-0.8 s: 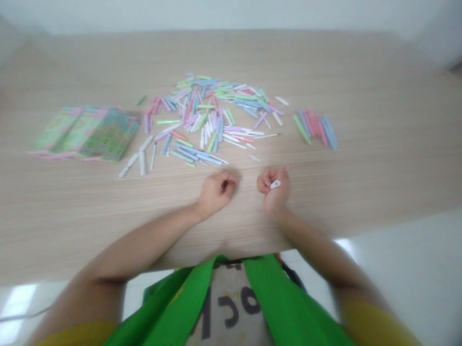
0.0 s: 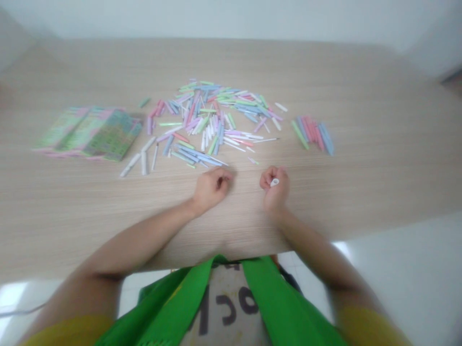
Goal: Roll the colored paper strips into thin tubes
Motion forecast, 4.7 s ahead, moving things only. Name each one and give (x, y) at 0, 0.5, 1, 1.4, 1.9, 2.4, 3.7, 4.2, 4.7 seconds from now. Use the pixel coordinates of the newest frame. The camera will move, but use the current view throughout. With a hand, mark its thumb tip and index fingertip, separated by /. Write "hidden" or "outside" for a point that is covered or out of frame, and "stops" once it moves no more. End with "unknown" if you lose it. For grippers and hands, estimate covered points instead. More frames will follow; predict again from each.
white pen barrel tube: (274, 183) (279, 180) (281, 183) (282, 183) (283, 179) (285, 177) (285, 180) (279, 175) (278, 176)
left hand: (223, 182)/(232, 179) (210, 169)/(217, 167) (217, 169)/(222, 164) (224, 168)/(226, 169) (222, 163)/(225, 163) (221, 164)/(219, 159) (198, 145)/(199, 150) (205, 151)/(206, 152) (212, 166)/(219, 161)
right hand: (286, 162)/(270, 185) (295, 159)/(275, 182) (293, 162)/(277, 184) (294, 161)/(278, 183) (293, 159)/(279, 180) (293, 156)/(279, 180) (294, 158)/(284, 170) (297, 156)/(271, 177) (295, 157)/(271, 179)

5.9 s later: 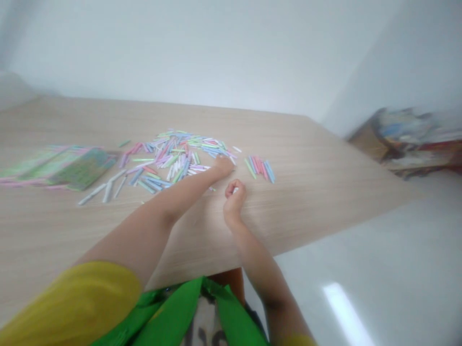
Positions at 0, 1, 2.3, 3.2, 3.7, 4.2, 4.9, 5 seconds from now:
white pen barrel tube: (235, 190) (214, 198) (206, 200) (242, 190) (237, 190) (224, 188) (197, 209) (196, 210)
thin white pen refill with dark tip: hidden (195, 195) (198, 197) (247, 184) (238, 185) (220, 184) (187, 208) (187, 208)
right hand: (240, 182)/(229, 194) (217, 191)/(210, 199) (214, 191)/(202, 204) (252, 183)/(233, 189) (245, 182)/(231, 189) (229, 184)/(221, 190) (202, 203)/(200, 209) (201, 211)/(196, 212)

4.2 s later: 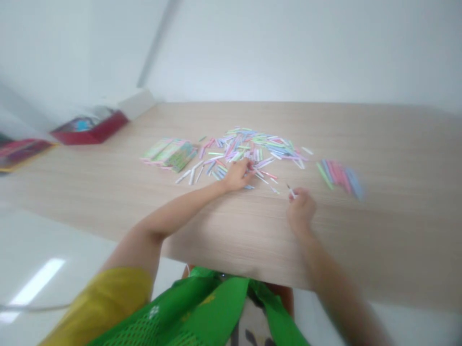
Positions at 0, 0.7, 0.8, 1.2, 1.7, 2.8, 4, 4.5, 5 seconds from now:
white pen barrel tube: (293, 194) (262, 209) (261, 211) (259, 214) (259, 211) (280, 205) (287, 216) (293, 214) (300, 213)
thin white pen refill with dark tip: (290, 189) (253, 206) (253, 206) (253, 210) (252, 208) (280, 193) hidden hidden (327, 198)
left hand: (254, 173)/(253, 168) (251, 207)/(251, 210) stops
right hand: (301, 191)/(288, 196) (268, 206)/(263, 210) (266, 213)/(260, 212) (266, 217)/(264, 217) (261, 212)/(256, 213) (288, 188)/(274, 204) (312, 186)/(292, 199) (329, 194)/(306, 179) (325, 187)/(312, 210)

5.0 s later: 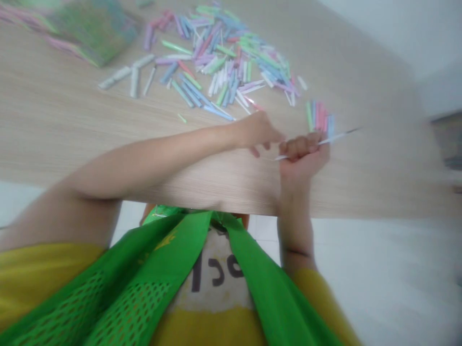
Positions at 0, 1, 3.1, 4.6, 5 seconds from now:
white pen barrel tube: (292, 154) (262, 146) (254, 147) (268, 146) (316, 124)
thin white pen refill with dark tip: (334, 137) hidden (293, 131) (298, 125) (322, 118)
left hand: (284, 142)/(278, 147) (253, 155)/(255, 151) (249, 150)/(248, 156) (249, 145)/(250, 142) (191, 75)/(194, 68)

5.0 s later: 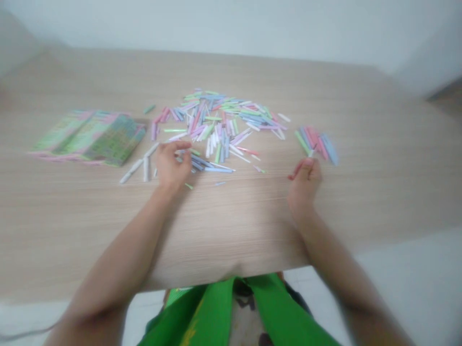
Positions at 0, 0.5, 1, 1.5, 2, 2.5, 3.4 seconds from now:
white pen barrel tube: (308, 159) (267, 171) (254, 170) (260, 179) (248, 177) (248, 180) (253, 176)
thin white pen refill with dark tip: (312, 153) (262, 165) (250, 168) (242, 175) (242, 176) (241, 178) (248, 174)
left hand: (189, 151)/(190, 145) (224, 159)/(227, 163) (227, 162)/(229, 164) (232, 174)/(232, 175) (231, 173)/(231, 175) (233, 175)/(231, 177) (247, 167)/(264, 157)
right hand: (310, 156)/(298, 169) (269, 170)/(264, 179) (257, 172)/(254, 175) (248, 177)/(248, 179) (248, 178)/(250, 180) (247, 181)/(249, 183) (252, 171)/(247, 176)

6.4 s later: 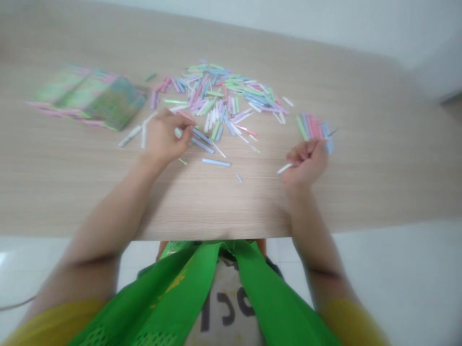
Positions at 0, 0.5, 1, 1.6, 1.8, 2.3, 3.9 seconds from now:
white pen barrel tube: (287, 167) hidden hidden (302, 142) (289, 147) (298, 143) (263, 147)
thin white pen refill with dark tip: (326, 137) (311, 141) (306, 139) (306, 139) (291, 138) (303, 136) (262, 141)
left hand: (190, 129)/(193, 128) (128, 110)/(132, 113) (115, 126)/(113, 127) (140, 116)/(142, 116) (179, 105)/(180, 104) (219, 116)/(210, 110) (215, 104)/(217, 109)
right hand: (329, 134)/(310, 152) (314, 140)/(294, 153) (306, 139)/(288, 154) (303, 140)/(284, 140) (288, 143)/(275, 144) (301, 139)/(283, 151) (264, 147)/(255, 156)

